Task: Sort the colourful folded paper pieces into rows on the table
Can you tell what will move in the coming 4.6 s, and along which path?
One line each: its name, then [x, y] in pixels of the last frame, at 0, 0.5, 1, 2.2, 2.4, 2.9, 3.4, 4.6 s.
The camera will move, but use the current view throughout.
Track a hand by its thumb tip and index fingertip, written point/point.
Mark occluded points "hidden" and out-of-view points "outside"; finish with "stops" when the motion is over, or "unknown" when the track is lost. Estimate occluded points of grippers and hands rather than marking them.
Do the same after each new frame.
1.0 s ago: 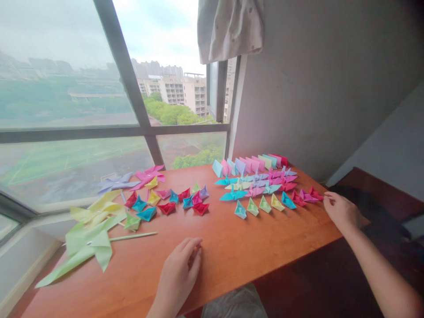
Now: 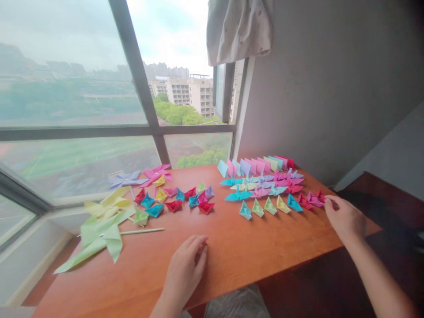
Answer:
red paper boat: [206, 208] [206, 208] [207, 213] [261, 227] [258, 223] [255, 219] stops
left hand: [204, 248]/[210, 243] [196, 213]/[200, 206] [196, 215]/[203, 215] [205, 256]/[210, 251] [205, 256]/[210, 253] [205, 257]/[210, 254] [195, 242]/[201, 237] [167, 206]/[170, 207]
right hand: [327, 201]/[325, 199] [239, 234]/[233, 234] [239, 235]/[232, 234] [270, 234]/[267, 233] [265, 229]/[262, 228] [262, 226]/[259, 223] [240, 241]/[235, 241] [243, 240]/[237, 239]

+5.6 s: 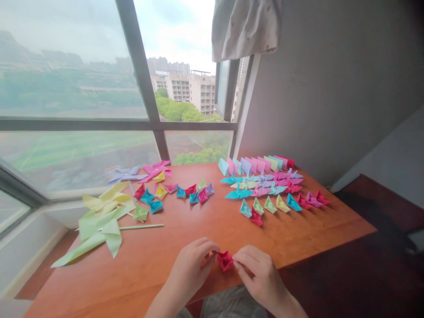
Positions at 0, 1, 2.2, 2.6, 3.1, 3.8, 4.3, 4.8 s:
red paper boat: [225, 261] [268, 215] stops
blue paper boat: [194, 198] [194, 198] [194, 200] [200, 221] [219, 258] [286, 217] [282, 215] [281, 214]
left hand: [212, 256]/[221, 257] [202, 254]/[208, 254] [188, 205]/[190, 208] [190, 222]/[194, 222] [207, 254]/[214, 255] [198, 252]/[203, 251] stops
right hand: [239, 264]/[232, 264] [275, 222]/[272, 219] [243, 243]/[235, 238] [241, 241]/[235, 237] [231, 253]/[228, 256] [296, 224]/[295, 222] [290, 222]/[288, 218] [289, 220]/[287, 216]

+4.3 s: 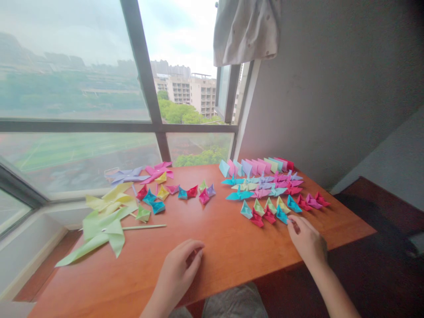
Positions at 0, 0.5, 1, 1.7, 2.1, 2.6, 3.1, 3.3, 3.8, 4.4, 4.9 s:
magenta paper boat: [204, 197] [204, 197] [204, 197] [203, 205] [220, 243] [236, 227] [302, 216] [298, 217] stops
left hand: [200, 252]/[205, 251] [200, 252]/[205, 251] [200, 234]/[204, 232] [195, 211]/[199, 212] [205, 241]/[211, 245] [200, 247]/[205, 243] [202, 249]/[207, 248] stops
right hand: [291, 223]/[289, 219] [290, 221]/[288, 217] [246, 237]/[240, 233] [237, 240]/[230, 237] [235, 242]/[230, 236] [252, 238]/[246, 237] [313, 225]/[311, 221] [311, 226]/[308, 221] [305, 221]/[302, 217] [307, 218]/[304, 214] [244, 234]/[237, 229]

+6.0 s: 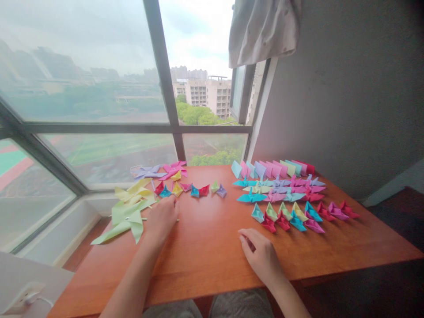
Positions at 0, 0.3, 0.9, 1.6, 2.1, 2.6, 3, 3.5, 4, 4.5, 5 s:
blue paper boat: [178, 205] [181, 208] [226, 246] [314, 219] [331, 225] [325, 220] stops
light green paper boat: [159, 207] [159, 207] [159, 207] [159, 207] [159, 207] [159, 207] [159, 207] [159, 207] [161, 208] [180, 210] [231, 243]
left hand: [176, 203]/[175, 206] [177, 214]/[179, 215] [215, 244]/[222, 247] [208, 246]/[212, 246] [207, 246]/[211, 247] [207, 246]/[211, 248] [207, 246]/[212, 247] [202, 241]/[208, 241] [163, 210]/[161, 208] [172, 219]/[175, 218] [219, 244]/[226, 247]
right hand: [244, 237]/[238, 235] [244, 238]/[238, 235] [240, 246]/[233, 245] [332, 236]/[329, 232] [345, 236]/[343, 233] [337, 230]/[335, 227] [340, 228]/[338, 222] [254, 236]/[249, 233] [250, 238]/[245, 235] [250, 238]/[245, 235] [247, 245]/[242, 239]

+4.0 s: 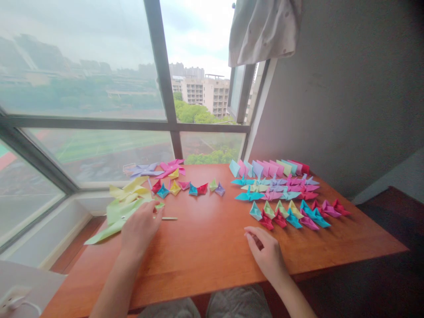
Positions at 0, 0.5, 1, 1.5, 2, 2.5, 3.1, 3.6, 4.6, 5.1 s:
light green paper boat: [159, 207] [179, 209] [231, 240] [231, 243] [235, 236] [340, 217] [333, 217] stops
blue paper boat: [193, 190] [193, 190] [193, 190] [193, 190] [193, 190] [193, 190] [193, 190] [193, 190] [201, 205] [206, 215]
left hand: [161, 209]/[158, 206] [171, 217]/[173, 216] [218, 242]/[225, 245] [218, 243]/[225, 247] [210, 238]/[216, 235] [213, 242]/[217, 240] [213, 242]/[216, 241] [213, 241]/[217, 241] [196, 193]/[195, 197] [195, 216]/[199, 216]
right hand: [249, 235]/[244, 233] [249, 235]/[244, 233] [246, 242]/[241, 237] [244, 243]/[239, 243] [250, 242]/[248, 247] [352, 233]/[354, 233] [344, 225]/[346, 228] [345, 222]/[344, 220] [243, 234]/[237, 229] [242, 235]/[236, 230]

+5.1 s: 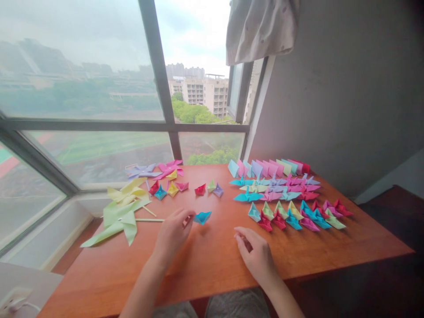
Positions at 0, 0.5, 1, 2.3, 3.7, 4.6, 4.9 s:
blue paper boat: [202, 217] [220, 248] [267, 222] [347, 220] stops
red paper boat: [200, 190] [200, 190] [200, 190] [200, 190] [200, 194] [230, 234] [257, 235]
left hand: [191, 218]/[196, 218] [209, 243]/[215, 243] [206, 243]/[211, 235] [207, 244]/[211, 239] [193, 194]/[197, 194] [206, 243]/[211, 240] [207, 243]/[211, 241]
right hand: [240, 237]/[234, 232] [234, 246]/[229, 245] [284, 232]/[281, 229] [362, 226]/[362, 223] [240, 229]/[236, 225] [241, 242]/[236, 244] [266, 248]/[262, 245]

